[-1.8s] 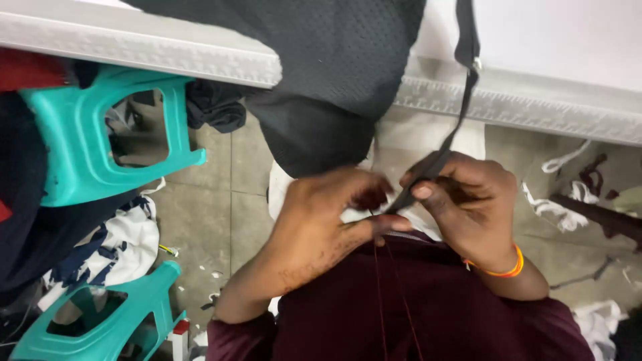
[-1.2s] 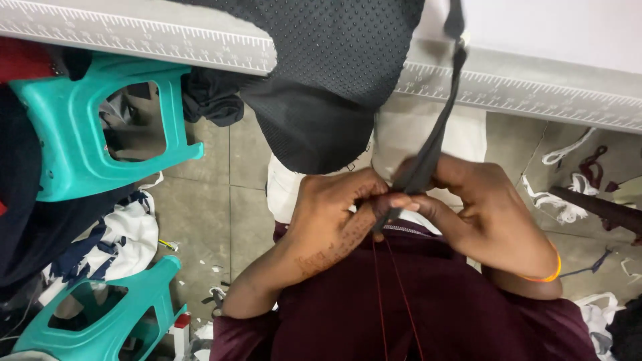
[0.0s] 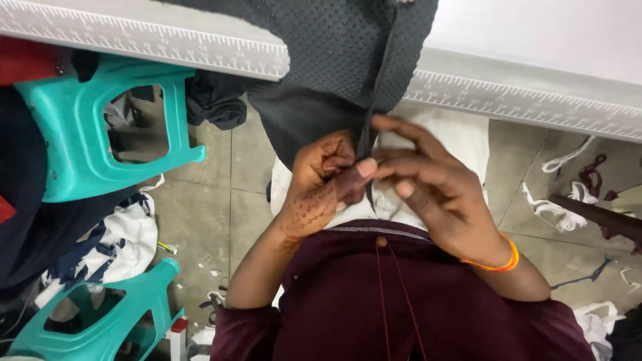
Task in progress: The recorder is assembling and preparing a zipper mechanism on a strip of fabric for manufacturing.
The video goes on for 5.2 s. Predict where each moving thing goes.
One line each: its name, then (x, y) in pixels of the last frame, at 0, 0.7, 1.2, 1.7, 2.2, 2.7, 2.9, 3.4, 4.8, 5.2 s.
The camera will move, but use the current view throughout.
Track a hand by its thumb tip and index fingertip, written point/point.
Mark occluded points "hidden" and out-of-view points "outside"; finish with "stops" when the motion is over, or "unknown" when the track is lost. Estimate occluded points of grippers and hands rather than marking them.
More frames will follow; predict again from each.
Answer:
black zipper with metal slider: (379, 85) (420, 102) (350, 97) (342, 97) (402, 89) (434, 73) (437, 85) (436, 75) hidden outside
left hand: (371, 172)/(339, 177) (388, 184)/(370, 188) (265, 172)/(263, 163) (374, 128)/(370, 127) (378, 19)/(392, 65) (421, 22)/(410, 47) (427, 15)/(418, 44) (415, 17)/(403, 47) unknown
right hand: (394, 187)/(377, 168) (391, 191)/(392, 184) (528, 201)/(538, 212) (416, 231)/(411, 203) (384, 179)/(390, 193) (379, 180)/(405, 185) (391, 183)/(399, 187) (403, 175)/(416, 171) unknown

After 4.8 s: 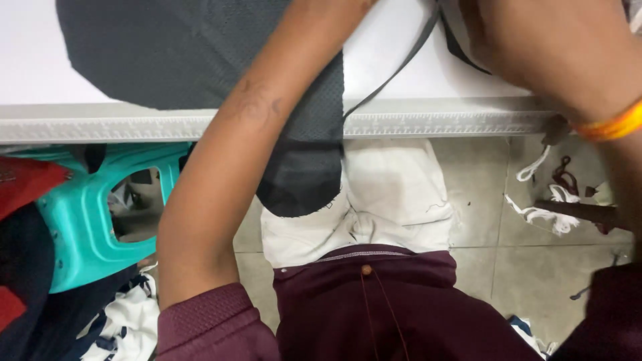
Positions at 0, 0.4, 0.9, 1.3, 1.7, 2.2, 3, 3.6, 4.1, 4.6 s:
black zipper with metal slider: hidden (421, 38) (420, 41) (428, 47) (326, 28) (383, 99) (386, 79) (479, 48) (440, 167) (463, 87)

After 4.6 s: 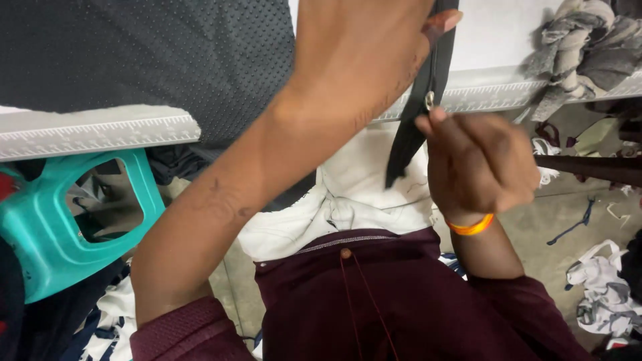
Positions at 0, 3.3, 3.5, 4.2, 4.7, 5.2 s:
black zipper with metal slider: (437, 55) (454, 90) (447, 101) (373, 88) (394, 102) (364, 108)
right hand: (423, 115)/(441, 116) (387, 170)/(398, 169) (389, 180)/(401, 178) (381, 105)/(399, 100) (381, 158)/(387, 156) (378, 180)/(382, 180)

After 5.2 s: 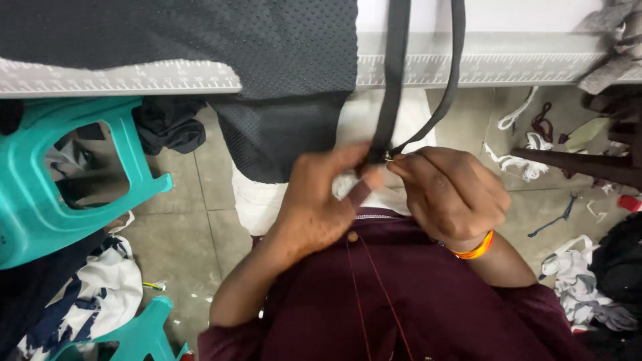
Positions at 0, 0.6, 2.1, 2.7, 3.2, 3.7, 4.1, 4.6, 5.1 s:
black zipper with metal slider: (395, 70) (403, 84) (454, 85) (440, 77) (394, 93) (395, 71) (402, 66) (474, 75) (434, 89)
left hand: (376, 173)/(391, 145) (392, 209)/(384, 219) (388, 201)/(382, 186) (392, 234)/(392, 236) (395, 229)/(373, 242) (417, 135)/(408, 122) (414, 135)/(421, 126) (414, 191)/(415, 182) (458, 148)/(454, 113)
right hand: (399, 155)/(407, 154) (412, 88)/(434, 90) (390, 184)/(406, 176) (410, 105)/(440, 87) (396, 75)/(418, 63) (416, 107)/(428, 106) (430, 113)/(425, 120) outside (477, 2)/(491, 16)

